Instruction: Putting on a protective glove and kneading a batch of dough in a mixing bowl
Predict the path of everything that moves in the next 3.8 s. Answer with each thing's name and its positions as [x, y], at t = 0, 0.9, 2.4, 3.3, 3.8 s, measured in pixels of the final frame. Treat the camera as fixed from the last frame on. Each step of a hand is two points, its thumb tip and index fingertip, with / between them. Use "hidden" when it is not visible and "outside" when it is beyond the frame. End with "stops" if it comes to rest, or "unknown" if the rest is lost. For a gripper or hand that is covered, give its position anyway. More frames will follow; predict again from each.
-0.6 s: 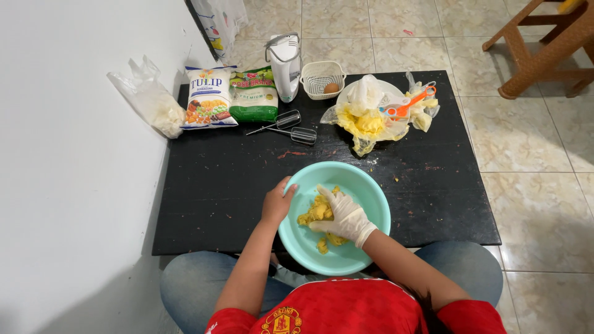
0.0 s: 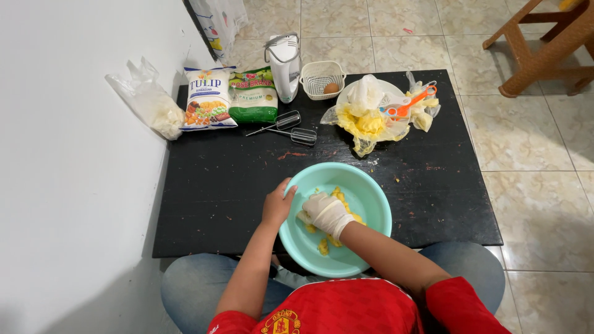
right hand: [302, 213]/[311, 212] [306, 210]/[303, 209] [334, 233]/[345, 195] [315, 217]/[319, 194] [311, 208]/[324, 196]

